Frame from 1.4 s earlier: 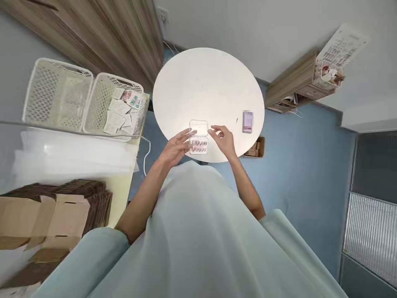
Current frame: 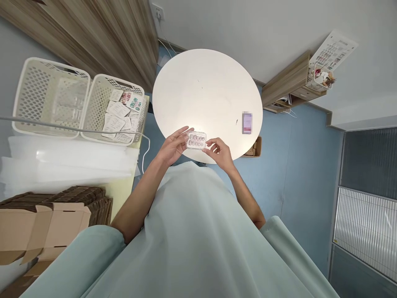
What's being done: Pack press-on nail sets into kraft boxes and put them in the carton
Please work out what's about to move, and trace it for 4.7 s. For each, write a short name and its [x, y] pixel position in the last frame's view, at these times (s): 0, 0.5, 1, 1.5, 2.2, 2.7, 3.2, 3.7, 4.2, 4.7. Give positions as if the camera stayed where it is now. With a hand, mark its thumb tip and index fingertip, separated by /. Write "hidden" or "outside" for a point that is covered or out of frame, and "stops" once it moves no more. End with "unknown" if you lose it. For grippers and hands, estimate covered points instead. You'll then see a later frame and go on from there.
clear plastic case of press-on nails: [196, 140] [193, 141] [183, 140] [175, 140] [180, 141] [176, 142] [156, 148] stops
white foam wrapping sheet: [73, 157] [73, 157] [73, 157] [73, 157] [73, 157] [73, 157] [73, 157] [78, 158] [60, 171] [91, 121]
left hand: [189, 136]/[190, 127] [187, 136]/[187, 127] [181, 144]/[179, 141] [177, 145]/[173, 142] [182, 146]/[178, 143] [169, 153]/[168, 150] [131, 166]/[129, 161] [114, 175]/[114, 170] [84, 166]/[92, 163] [117, 135]/[126, 134]
right hand: [201, 149]/[206, 144] [197, 146]/[200, 152] [189, 145]/[193, 151] [180, 144]/[186, 150] [186, 145]/[186, 148] [185, 146]/[185, 146] [131, 157]/[130, 155] [118, 154]/[114, 151] [97, 159]/[107, 159] [136, 153]/[140, 146]

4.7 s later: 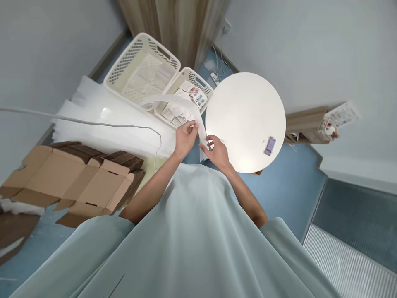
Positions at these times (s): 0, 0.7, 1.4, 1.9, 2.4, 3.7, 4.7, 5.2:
clear plastic case of press-on nails: [210, 144] hidden hidden hidden hidden [215, 143] [231, 150] [229, 148]
white foam wrapping sheet: [185, 106] [245, 136] [236, 140] [234, 136] [239, 135] [238, 136] [246, 141] [242, 136]
left hand: [197, 124]/[199, 125] [243, 141]/[240, 143] [229, 139]/[228, 140] [238, 141]/[236, 144] [233, 136]/[226, 138] [219, 148]/[218, 140] [233, 157]/[235, 147] [234, 150]/[233, 144]
right hand: [202, 143]/[203, 138] [248, 149]/[245, 149] [244, 149]/[242, 149] [229, 145]/[233, 136] [254, 138]/[244, 136] [250, 145]/[248, 147] [247, 159]/[245, 162] [236, 155]/[233, 156]

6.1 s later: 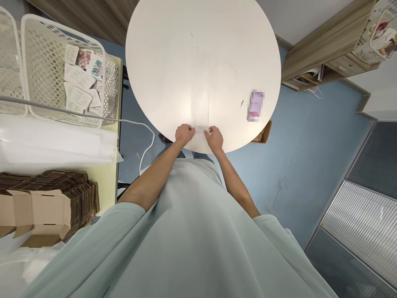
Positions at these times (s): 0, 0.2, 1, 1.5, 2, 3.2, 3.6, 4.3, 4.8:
white foam wrapping sheet: [200, 114] [200, 114] [202, 114] [200, 119] [197, 122] [199, 123] [199, 130] [198, 120] [197, 118]
left hand: [193, 130]/[193, 133] [193, 129]/[192, 132] [200, 146]/[205, 129] [199, 144]/[204, 132] [197, 131]/[192, 123] [197, 135]/[197, 119] [195, 143]/[196, 128] [192, 125]/[191, 131] [199, 129]/[197, 112]

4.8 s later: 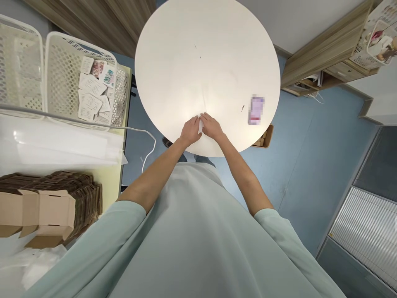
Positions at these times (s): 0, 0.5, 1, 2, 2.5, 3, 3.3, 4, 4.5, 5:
white foam wrapping sheet: [200, 123] [199, 134] [199, 123] [200, 135] [198, 129] [196, 123] [194, 125] [176, 125] stops
left hand: [202, 132]/[200, 117] [195, 147]/[199, 132] [196, 131]/[193, 131] [198, 146]/[200, 134] [198, 133]/[197, 130] [196, 129]/[192, 126] [192, 132]/[187, 126] [171, 131]/[172, 125] [170, 144]/[172, 142] [128, 141]/[131, 139]
right hand: [201, 126]/[197, 116] [200, 145]/[201, 134] [204, 131]/[205, 131] [201, 144]/[199, 135] [202, 132]/[201, 128] [202, 123]/[199, 118] [199, 132]/[200, 125] [182, 134]/[182, 128] [187, 141]/[185, 142] [152, 145]/[152, 145]

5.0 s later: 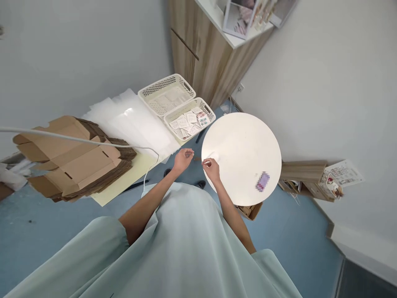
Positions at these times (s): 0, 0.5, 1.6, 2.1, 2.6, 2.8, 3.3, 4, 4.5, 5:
kraft cardboard folding box: [84, 170] [84, 170] [86, 172] [92, 170] [45, 142] [62, 127] [195, 136] [239, 172] [234, 174] [234, 172]
left hand: [192, 153]/[193, 153] [126, 146]/[120, 140] [114, 162]/[120, 163] [111, 161]/[121, 161] [57, 129]/[76, 128] [66, 115]/[85, 112] [209, 158]/[215, 160] [225, 180]/[226, 182] [218, 183]/[223, 181] [219, 181]/[220, 179]
right hand: [203, 164]/[203, 163] [152, 148]/[153, 148] [123, 165]/[120, 166] [131, 170]/[126, 169] [126, 173]/[122, 170] [121, 154]/[122, 154] [216, 141]/[215, 143] [249, 185]/[248, 184] [246, 188]/[243, 187] [246, 178]/[247, 174]

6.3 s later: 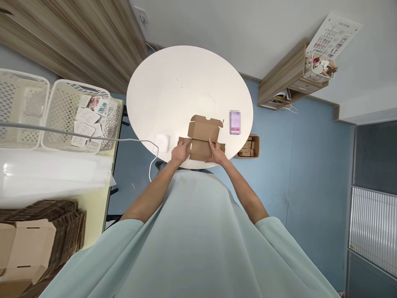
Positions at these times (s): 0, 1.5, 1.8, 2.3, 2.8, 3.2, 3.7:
kraft cardboard folding box: [202, 141] [196, 139] [196, 139] [195, 139] [196, 138] [194, 136] [198, 136]
left hand: [189, 152]/[189, 140] [188, 150]/[184, 149] [185, 152]/[183, 150] [184, 152]/[182, 152] [183, 152]/[182, 151] [183, 151]/[183, 151] [187, 150]/[186, 153]
right hand: [205, 162]/[209, 137] [202, 156]/[202, 137] [202, 159]/[201, 138] [206, 152]/[208, 138] [216, 150]/[215, 152] [210, 148]/[210, 149] [211, 147]/[210, 149]

